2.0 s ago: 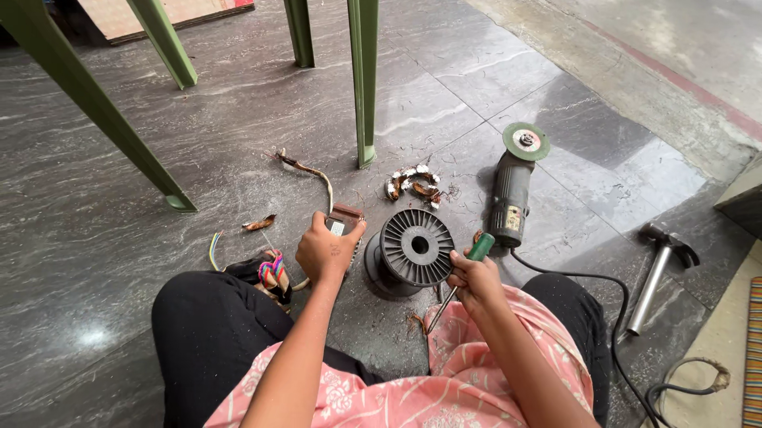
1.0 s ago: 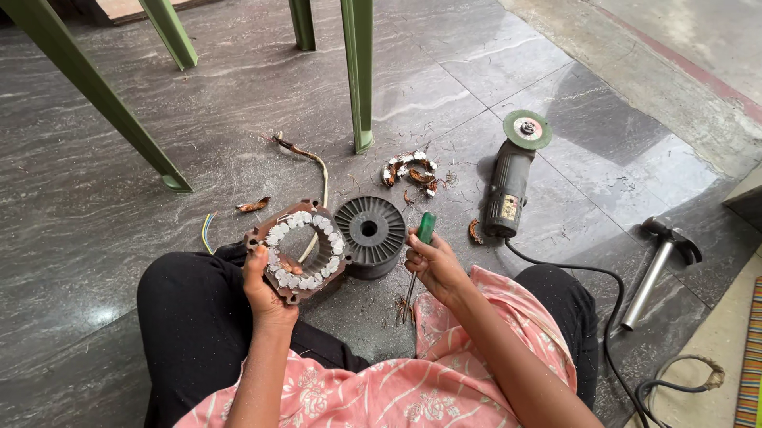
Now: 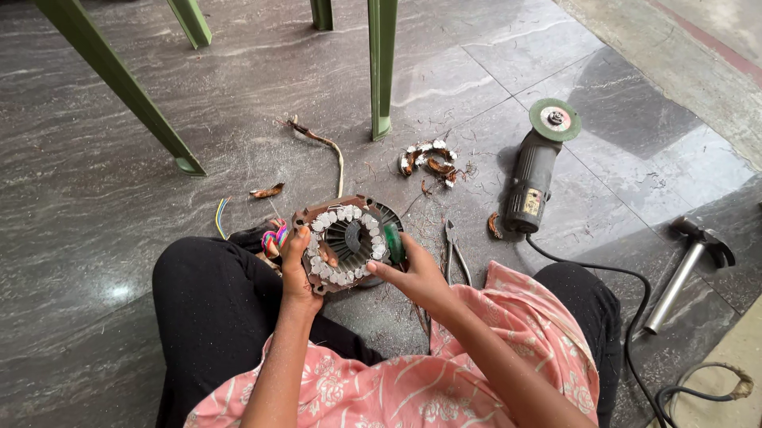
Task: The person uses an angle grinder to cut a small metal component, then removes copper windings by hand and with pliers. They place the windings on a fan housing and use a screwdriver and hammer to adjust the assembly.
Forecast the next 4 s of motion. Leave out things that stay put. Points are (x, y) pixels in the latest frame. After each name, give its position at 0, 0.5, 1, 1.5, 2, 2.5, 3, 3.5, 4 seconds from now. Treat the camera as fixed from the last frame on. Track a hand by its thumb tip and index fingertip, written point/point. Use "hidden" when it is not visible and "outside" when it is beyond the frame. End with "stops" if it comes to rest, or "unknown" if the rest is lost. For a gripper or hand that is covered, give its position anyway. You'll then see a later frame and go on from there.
brown motor stator with white winding ends: (342, 245) (380, 246) (389, 251) (402, 252) (399, 249) (399, 246) (397, 241) (393, 236) (377, 204)
green-handled screwdriver: (404, 273) (435, 291) (449, 316) (451, 313) (453, 308) (456, 306) (452, 304) (439, 303) (434, 248)
left hand: (301, 231)/(315, 233) (351, 211)/(366, 215) (367, 212)/(380, 234) (384, 212)/(376, 231) (383, 206)/(370, 234) (381, 200)/(364, 223) (376, 195)/(352, 190) (405, 204)/(385, 190) (397, 179)/(396, 166)
right hand: (369, 266)/(385, 246) (401, 283)/(411, 260) (418, 305)/(427, 273) (434, 302)/(435, 281) (442, 304)/(438, 271) (443, 300)/(439, 268) (437, 299)/(432, 266) (430, 283)/(421, 263) (447, 209)/(426, 218)

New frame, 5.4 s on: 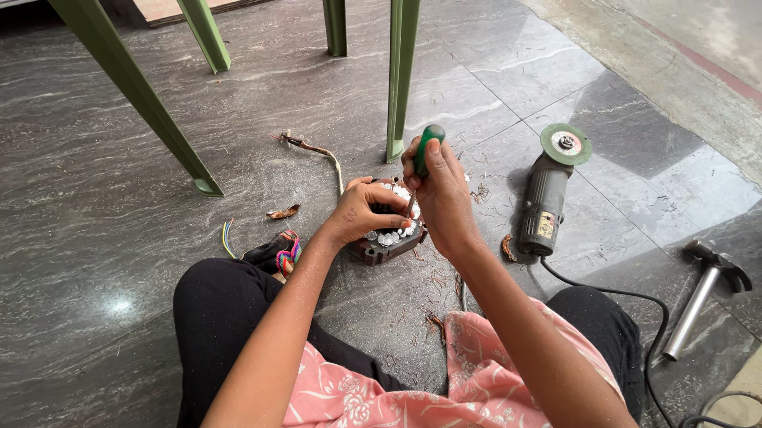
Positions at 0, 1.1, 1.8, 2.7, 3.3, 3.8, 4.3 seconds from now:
green-handled screwdriver: (420, 170) (429, 165) (418, 166) (391, 184) (408, 179) (420, 174) (427, 179)
steel claw hammer: (702, 291) (702, 291) (702, 291) (692, 288) (728, 259) (577, 241) (561, 140)
left hand: (409, 227)/(406, 216) (410, 219)/(411, 205) (406, 217)/(408, 208) (388, 228)/(388, 220) (397, 224)/(397, 216) (407, 220)/(407, 211) (414, 224)/(413, 215)
right hand: (438, 141)/(413, 153) (447, 138)/(423, 149) (448, 142)/(432, 136) (665, 294)/(666, 299) (659, 294)/(671, 299) (552, 248)/(557, 219) (556, 178)/(566, 120)

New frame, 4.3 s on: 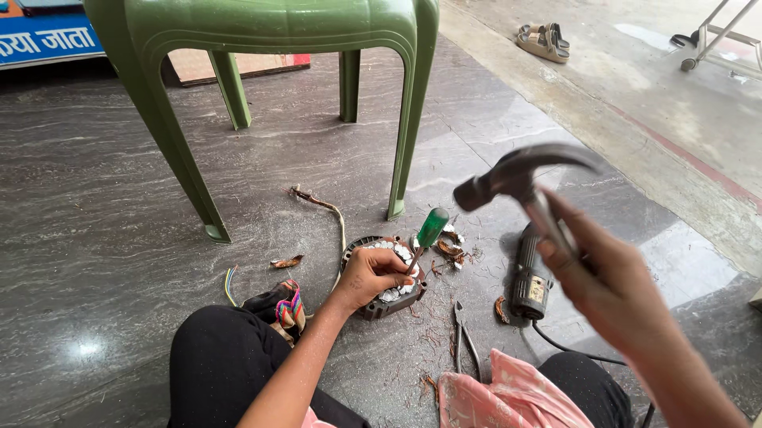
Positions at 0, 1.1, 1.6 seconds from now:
green-handled screwdriver: (425, 240) (431, 250) (434, 254)
steel claw hammer: (547, 220) (518, 229) (512, 229)
right hand: (544, 250)/(552, 198) (520, 258)/(525, 201) (517, 262)/(521, 199)

